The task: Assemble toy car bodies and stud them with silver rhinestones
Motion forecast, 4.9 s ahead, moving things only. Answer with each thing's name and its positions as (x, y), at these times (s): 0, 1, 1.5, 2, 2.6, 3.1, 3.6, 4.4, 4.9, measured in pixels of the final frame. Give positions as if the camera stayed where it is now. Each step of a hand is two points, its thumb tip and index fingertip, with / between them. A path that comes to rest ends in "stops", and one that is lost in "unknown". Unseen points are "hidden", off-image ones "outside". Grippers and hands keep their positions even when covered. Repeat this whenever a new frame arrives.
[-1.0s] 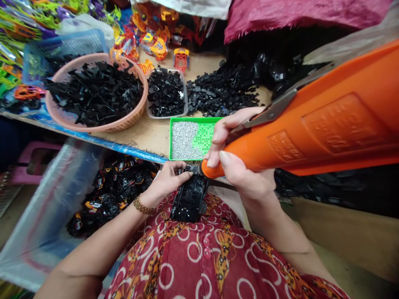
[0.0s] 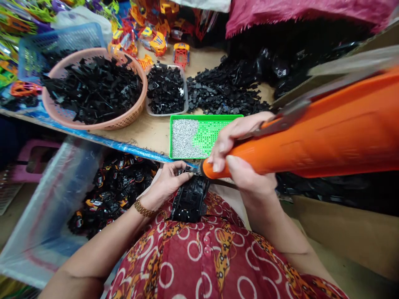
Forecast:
orange electric screwdriver: (299, 140) (347, 68) (334, 21) stops
yellow and red toy car with black chassis: (190, 197) (191, 193) (171, 171) (164, 173) (156, 176) (157, 175) (157, 172) (173, 182) (182, 184)
small black plastic clip: hidden hidden hidden hidden hidden hidden (174, 101) (187, 147) (199, 154)
left hand: (197, 175)/(191, 175) (195, 169)/(198, 170) (161, 137)/(184, 152) unknown
right hand: (226, 150)/(232, 138) (270, 84)/(291, 62) (241, 94)/(239, 86) (186, 101)/(181, 99) (181, 106)/(177, 103) (186, 106)/(181, 101) (172, 104)/(173, 107) (186, 155)/(187, 143) (201, 155)/(201, 155)

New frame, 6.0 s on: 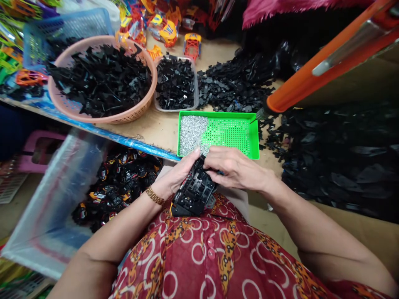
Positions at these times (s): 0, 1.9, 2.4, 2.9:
orange electric screwdriver: (327, 62) hidden hidden (329, 115)
left hand: (205, 149)/(208, 163) (204, 171)/(202, 170) (204, 168)/(199, 166) (205, 165)/(200, 164)
right hand: (207, 172)/(212, 177) outside outside (267, 121)/(264, 112)

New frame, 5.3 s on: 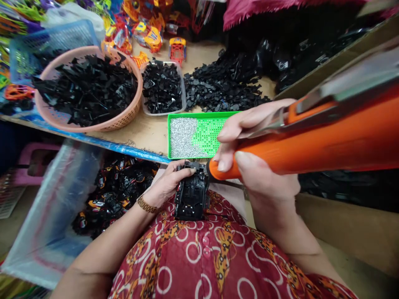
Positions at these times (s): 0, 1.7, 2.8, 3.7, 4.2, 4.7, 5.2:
orange electric screwdriver: (305, 143) (308, 143) (291, 106) (293, 108) (288, 113) (342, 101) (316, 128)
left hand: (199, 170)/(195, 167) (202, 175)/(199, 170) (202, 168)/(200, 167) (201, 170)/(197, 168) (202, 170)/(198, 168) (194, 163)/(204, 174) (198, 157)/(200, 157)
right hand: (221, 154)/(236, 130) (218, 167)/(234, 147) (230, 126)/(240, 111) (229, 124)/(240, 114) (227, 131)/(236, 117) (253, 117)/(267, 102) (221, 149)/(236, 123)

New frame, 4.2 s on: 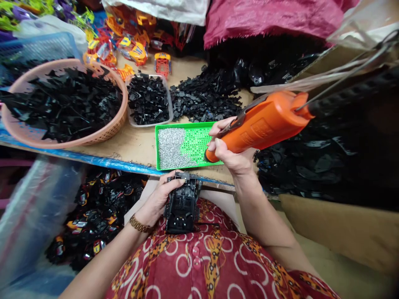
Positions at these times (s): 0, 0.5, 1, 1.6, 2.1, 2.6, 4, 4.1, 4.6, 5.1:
orange electric screwdriver: (259, 127) (293, 122) (270, 151) (269, 143) (276, 148) (287, 153) (316, 145) stops
yellow and red toy car with black chassis: (183, 203) (185, 205) (187, 201) (188, 202) (190, 204) (187, 204) (190, 209) stops
left hand: (189, 181)/(186, 179) (182, 174)/(192, 183) (186, 168)/(188, 167) (187, 168)/(191, 168) (190, 169)/(196, 172) (187, 171)/(190, 178) (200, 181)/(196, 181) stops
right hand: (210, 143)/(216, 131) (228, 133)/(240, 120) (200, 166)/(210, 145) (197, 169)/(188, 162) unknown

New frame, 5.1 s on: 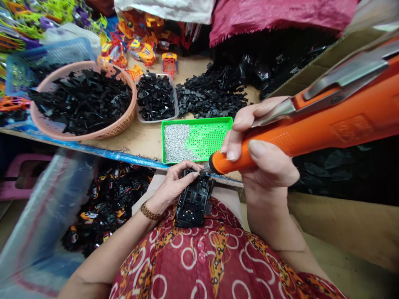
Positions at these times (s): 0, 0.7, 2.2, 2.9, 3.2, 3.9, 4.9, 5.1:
orange electric screwdriver: (305, 126) (280, 147) (277, 162) (309, 149) (304, 142) (303, 142) stops
left hand: (202, 173)/(200, 172) (192, 174)/(189, 178) (195, 173)/(196, 177) (184, 170)/(193, 169) (185, 170)/(193, 169) (193, 173)/(195, 170) (199, 179)/(196, 172) (200, 179)/(196, 172)
right hand: (248, 142)/(256, 122) (207, 169)/(214, 150) (199, 182)/(211, 168) (273, 153)/(317, 126) (261, 154)/(285, 122) (250, 150)/(272, 120) (250, 155)/(266, 133) (250, 155)/(265, 132)

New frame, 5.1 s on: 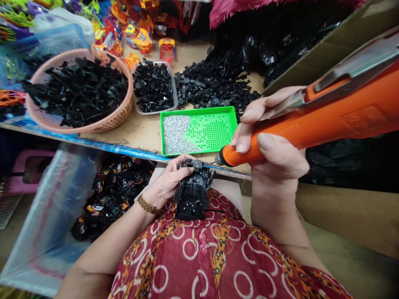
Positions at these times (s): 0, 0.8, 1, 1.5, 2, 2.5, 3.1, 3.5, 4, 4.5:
orange electric screwdriver: (312, 120) (290, 84) (302, 38) stops
yellow and red toy car with black chassis: (193, 192) (187, 179) (177, 167) (162, 168) (126, 183) (125, 187) (126, 180) (148, 176) (159, 185) (171, 190)
black plastic spoiler piece: hidden hidden hidden hidden hidden hidden (69, 74) (107, 107) (148, 143) (165, 141)
left hand: (200, 170)/(197, 164) (179, 166)/(186, 148) (183, 163)/(173, 140) (147, 148)/(151, 135) (107, 151)/(122, 158) (108, 158)/(122, 166) (107, 149)/(124, 152) (149, 157)/(150, 157) (161, 153)/(166, 162) (174, 172)/(175, 163)
right hand: (254, 138)/(271, 111) (242, 103)/(260, 71) unknown

